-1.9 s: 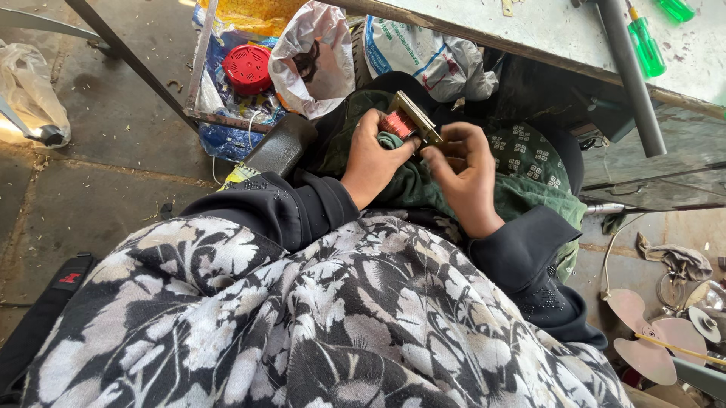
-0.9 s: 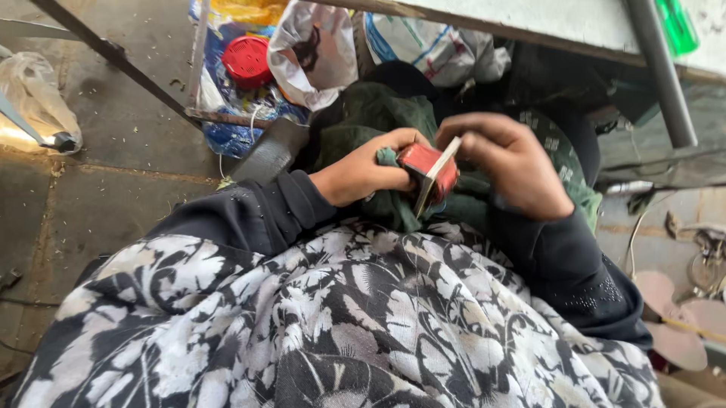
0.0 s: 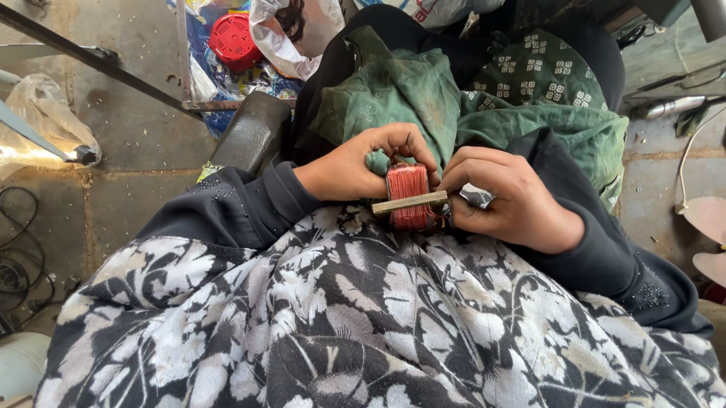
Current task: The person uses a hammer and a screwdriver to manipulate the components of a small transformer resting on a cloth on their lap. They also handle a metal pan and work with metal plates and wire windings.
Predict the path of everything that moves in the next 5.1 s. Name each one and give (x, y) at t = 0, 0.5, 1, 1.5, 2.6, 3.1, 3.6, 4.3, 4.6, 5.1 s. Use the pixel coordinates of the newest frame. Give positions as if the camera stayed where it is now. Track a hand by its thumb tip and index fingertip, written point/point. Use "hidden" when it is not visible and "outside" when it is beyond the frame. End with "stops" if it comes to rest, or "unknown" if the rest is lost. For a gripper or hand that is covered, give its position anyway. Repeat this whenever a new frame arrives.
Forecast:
small transformer with copper winding: (410, 199) (409, 205) (403, 200) (416, 170) (400, 141) (406, 130) (402, 126) (407, 126) (410, 146) (403, 148)
green cloth: (442, 119) (438, 119) (441, 118) (432, 116) (423, 115) (417, 111) (403, 106) (407, 103) (395, 106) (403, 107)
left hand: (416, 192)/(429, 171) (416, 198)/(431, 176) (419, 194)/(431, 175) (414, 161)/(425, 142) (380, 148)/(389, 128) (384, 150)/(386, 127) (387, 144)/(377, 128) (391, 140)/(392, 135) (386, 152)/(393, 131) (386, 164)/(400, 129)
right hand: (454, 203)/(444, 189) (457, 213)/(439, 200) (447, 219)/(430, 204) (458, 161)/(444, 153) (431, 129)/(411, 116) (415, 164)/(422, 97) (419, 158)/(435, 138) (423, 153)/(436, 142) (436, 133)/(437, 109) (427, 136)/(417, 130)

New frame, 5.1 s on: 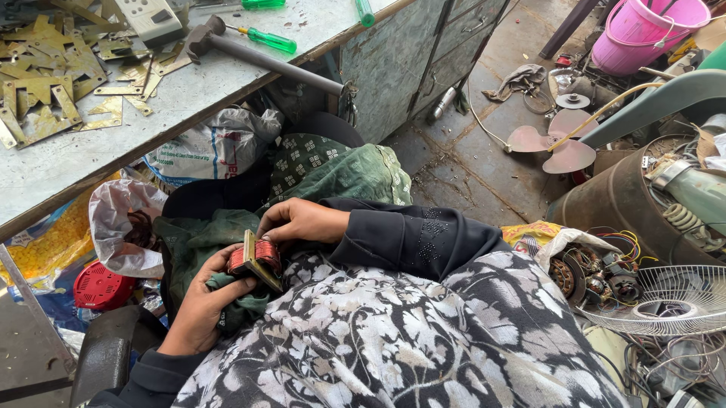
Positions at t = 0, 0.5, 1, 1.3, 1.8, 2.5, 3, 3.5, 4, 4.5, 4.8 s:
small transformer with copper winding: (256, 260) (252, 256) (257, 242) (259, 242) (261, 243) (235, 245) (234, 246) (255, 248) (252, 240) (250, 244) (241, 240)
green cloth: (233, 232) (229, 232) (257, 216) (233, 226) (224, 233) (223, 240) (214, 235) (227, 235) (234, 251) (228, 259) (236, 256)
left hand: (248, 282)/(245, 248) (246, 274)/(244, 248) (256, 259)/(247, 237) (256, 259)/(249, 235) (271, 266)/(250, 236) (259, 251)/(247, 228) (257, 255)/(248, 229) (281, 274)/(259, 231) (237, 256)/(249, 234) (216, 253)/(240, 235) (233, 251)/(216, 222)
right hand: (268, 238)/(260, 239) (267, 240)/(258, 238) (278, 254)/(261, 227) (279, 255)/(261, 224) (284, 259)/(261, 224) (268, 261)/(230, 229) (266, 265)/(236, 246) (287, 274)/(280, 272) (277, 232)/(257, 203) (279, 226)/(263, 224) (270, 241)/(255, 217)

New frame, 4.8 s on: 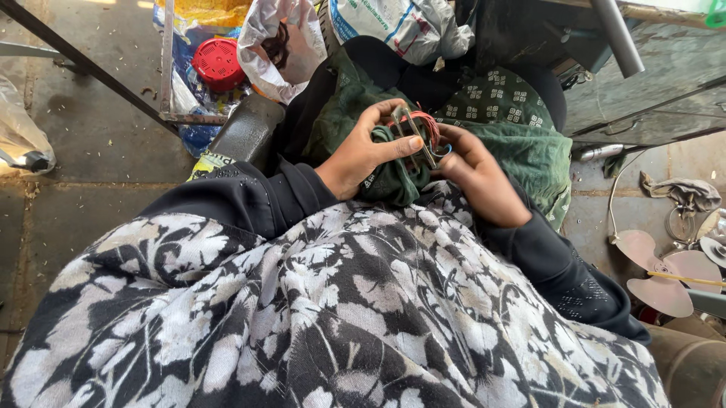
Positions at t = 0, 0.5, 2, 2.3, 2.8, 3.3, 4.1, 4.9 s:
small transformer with copper winding: (417, 138) (421, 137) (431, 158) (435, 154) (435, 146) (432, 138) (478, 104) (420, 77)
hammer with dark metal handle: (615, 31) (615, 31) (615, 31) (615, 31) (615, 31) (615, 31) (615, 31) outside
green cloth: (403, 147) (404, 140) (407, 142) (398, 139) (390, 129) (389, 115) (444, 146) (444, 146)
left hand: (414, 143)/(406, 106) (416, 153)/(404, 108) (415, 136)/(428, 147) (418, 141)/(426, 149) (427, 146)/(422, 141) (413, 143)/(414, 132) (425, 149)/(407, 85) (428, 120)/(406, 35)
right hand: (444, 160)/(437, 128) (429, 177)/(435, 121) (436, 158)/(451, 150) (446, 154)/(456, 152) (457, 145)/(448, 128) (451, 139)/(444, 115) (482, 126)/(487, 75) (572, 19)/outside

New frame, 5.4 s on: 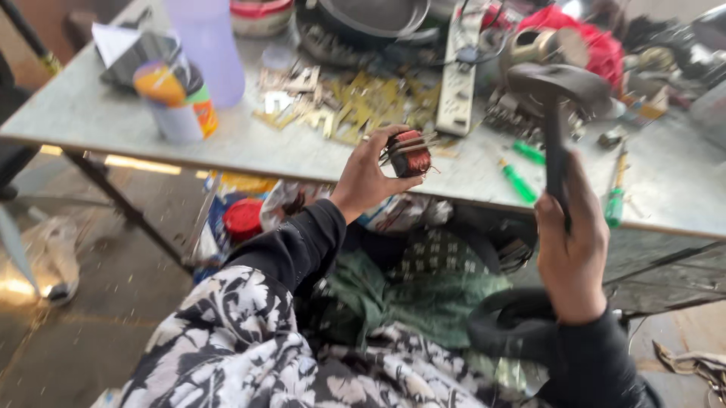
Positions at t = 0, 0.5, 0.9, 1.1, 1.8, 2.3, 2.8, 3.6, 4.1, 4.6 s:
small transformer with copper winding: (408, 154) (422, 122) (416, 115) (413, 136) (405, 120) (404, 141) (387, 127) (407, 285) (410, 312) (412, 321)
hammer with dark metal handle: (556, 142) (596, 137) (595, 139) (475, 153) (634, 166) (505, 161) (489, 172) (496, 216) stops
left hand: (421, 181)/(405, 129) (432, 147)/(416, 102) (431, 140)/(407, 98) (423, 154)/(412, 108) (422, 147)/(402, 82) (411, 167)/(405, 97) (405, 150)/(383, 117) (397, 285)/(406, 265) (408, 308)/(406, 290) (408, 317)/(423, 301)
right hand: (547, 196)/(568, 160) (543, 178)/(552, 152) (537, 199)/(535, 186) (488, 201)/(492, 170) (563, 217)/(552, 192) (506, 197)/(515, 166) (492, 194)/(495, 172) (424, 295)/(413, 263) (402, 342)/(421, 278) (407, 349)/(418, 297)

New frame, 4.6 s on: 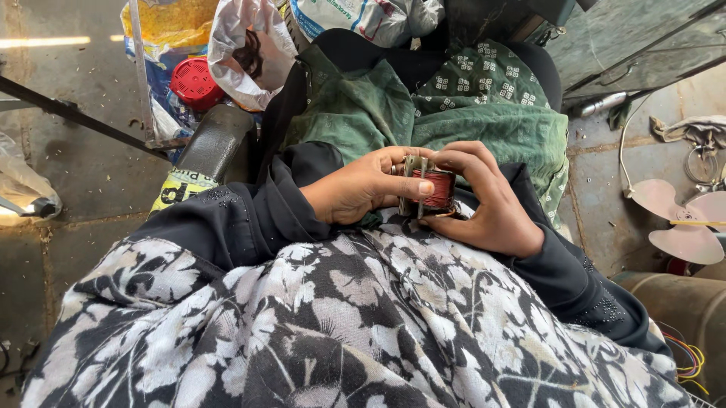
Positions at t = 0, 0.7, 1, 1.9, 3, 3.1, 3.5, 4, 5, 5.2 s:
small transformer with copper winding: (428, 188) (432, 184) (433, 189) (433, 189) (432, 188) (430, 190) (424, 180) (423, 193) (431, 206) (435, 199)
left hand: (423, 184)/(438, 159) (434, 206)/(432, 147) (439, 223)/(427, 147) (439, 226)/(428, 141) (423, 202)/(432, 147) (417, 192)/(429, 149) (412, 176)/(428, 146) (407, 189)/(437, 147) (429, 203)/(451, 155) (433, 210)/(439, 155)
right hand: (426, 221)/(433, 157) (445, 217)/(441, 163) (452, 206)/(435, 150) (451, 208)/(450, 140) (450, 194)/(450, 150) (450, 200)/(447, 151) (427, 216)/(434, 152) (430, 218)/(425, 163) (445, 215)/(443, 197) (449, 208)/(449, 186)

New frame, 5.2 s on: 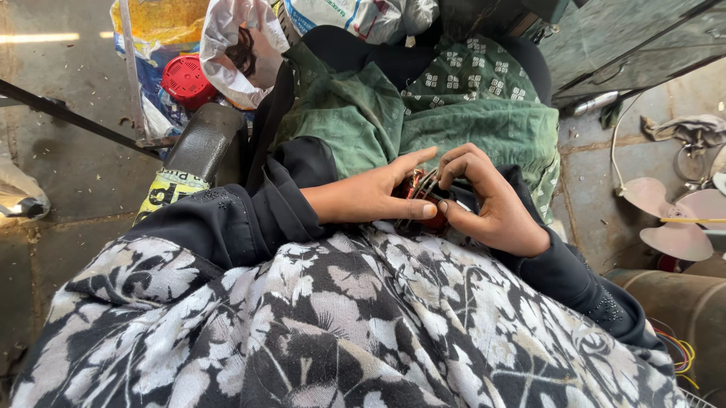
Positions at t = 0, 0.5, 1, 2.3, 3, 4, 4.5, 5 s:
small transformer with copper winding: (429, 196) (421, 179) (391, 148) (314, 35) (334, 51) (337, 48) (348, 53) (365, 27)
green-handled screwdriver: hidden hidden outside (360, 164) (364, 147) (366, 143) (381, 99) (413, 110)
left hand: (427, 206)/(433, 152) (429, 229)/(437, 136) (397, 165)/(399, 111) (191, 15)/outside (221, 35)/outside (235, 36)/outside (274, 34)/outside outside

